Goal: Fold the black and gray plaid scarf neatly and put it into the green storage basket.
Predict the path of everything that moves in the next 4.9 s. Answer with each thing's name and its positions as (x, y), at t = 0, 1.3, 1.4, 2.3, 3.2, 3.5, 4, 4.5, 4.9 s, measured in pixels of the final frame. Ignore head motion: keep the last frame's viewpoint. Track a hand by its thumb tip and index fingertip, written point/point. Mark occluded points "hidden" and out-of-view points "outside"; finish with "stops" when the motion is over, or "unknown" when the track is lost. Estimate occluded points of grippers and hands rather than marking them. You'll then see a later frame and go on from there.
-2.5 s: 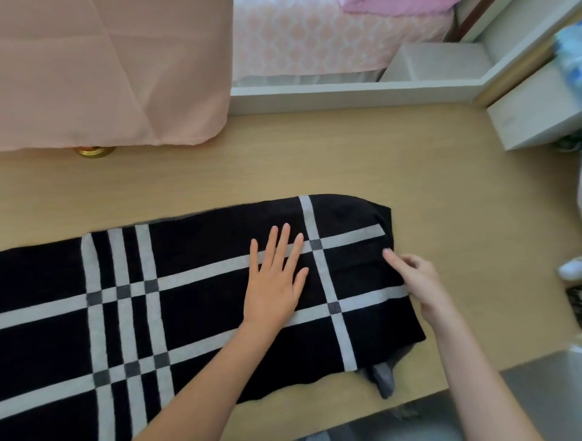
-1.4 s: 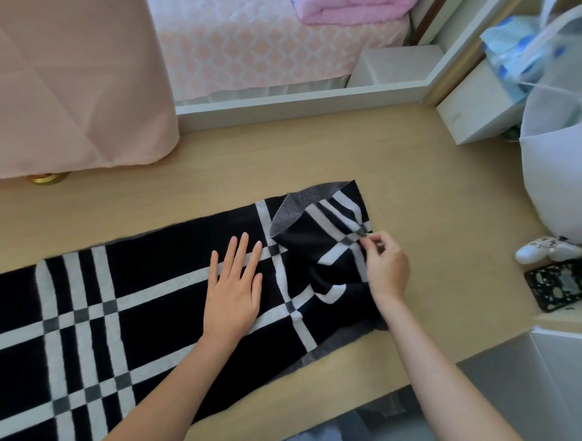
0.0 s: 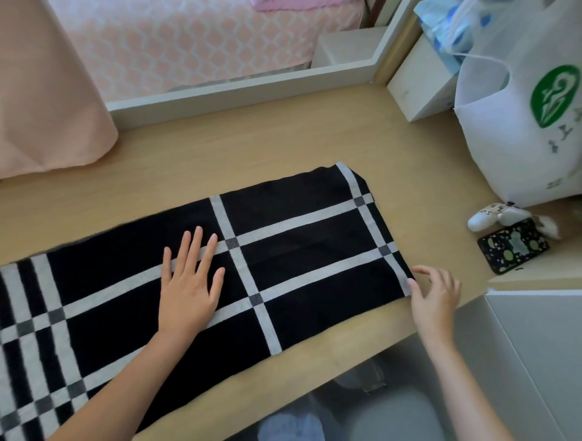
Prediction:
black and gray plaid scarf: (173, 305) (199, 290) (200, 290) (204, 290) (178, 306) (164, 313) (103, 342) (14, 395) outside
left hand: (219, 268)/(210, 237) (296, 263)/(287, 232) (296, 263)/(288, 232) (296, 263)/(288, 231) (287, 244)/(294, 237) (306, 263)/(290, 252) (253, 278)/(261, 269) outside outside
right hand: (408, 281)/(412, 272) (361, 181)/(358, 155) (362, 176)/(346, 150) (346, 152)/(354, 135) (312, 255)/(297, 241) (301, 213)/(281, 195) (237, 211)/(240, 211) outside outside

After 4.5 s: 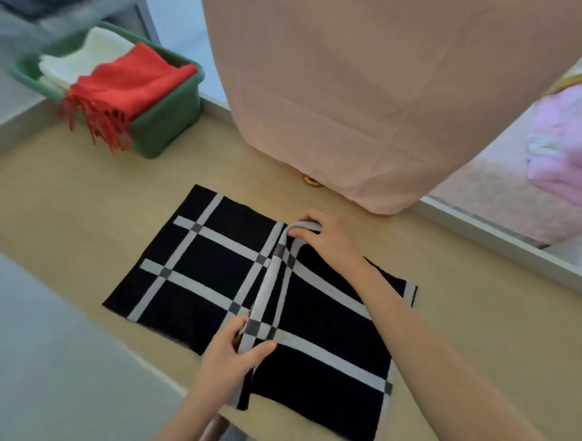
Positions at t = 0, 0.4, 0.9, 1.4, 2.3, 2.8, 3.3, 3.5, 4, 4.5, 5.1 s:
black and gray plaid scarf: (268, 305) (234, 282) (231, 275) (241, 272) (222, 273) (220, 273) (223, 276) (227, 280) stops
left hand: (280, 340)/(271, 323) (141, 267)/(145, 266) (117, 279)/(121, 273) (131, 280)/(125, 259) (239, 371)/(262, 332) (244, 333)/(255, 328) (238, 362)/(259, 332) (245, 325)/(259, 326) (275, 313)/(285, 285) (283, 314)/(289, 282) (330, 377)/(319, 347)
right hand: (287, 229)/(291, 230) (183, 186)/(190, 183) (193, 185)/(196, 183) (194, 215)/(205, 195) (238, 374)/(289, 331) (254, 361)/(272, 341) (312, 395)/(320, 377) (304, 403)/(327, 384) (319, 396)/(322, 362) (310, 302)/(324, 279) (342, 257)/(351, 255)

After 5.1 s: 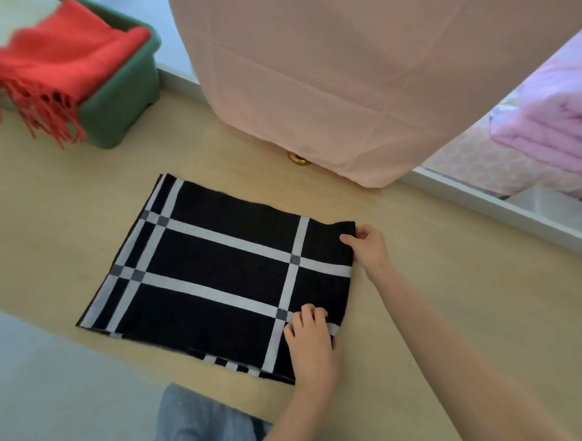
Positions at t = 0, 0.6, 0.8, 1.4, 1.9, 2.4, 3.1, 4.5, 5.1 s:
black and gray plaid scarf: (227, 277) (159, 270) (160, 271) (171, 267) (171, 267) (176, 264) (173, 231) (146, 185) (67, 42)
left hand: (343, 356)/(329, 329) (146, 273)/(149, 257) (106, 273)/(106, 255) (151, 282)/(151, 253) (148, 301)/(158, 274) (140, 316)/(153, 294) (122, 279)/(126, 252) (105, 178)/(100, 168) (34, 52)/outside
right hand: (340, 236)/(349, 234) (200, 161)/(206, 160) (163, 171)/(170, 176) (181, 242)/(196, 214) (188, 313)/(194, 275) (202, 351)/(192, 323) (218, 249)/(211, 252) (190, 140)/(197, 141) (84, 42)/(92, 20)

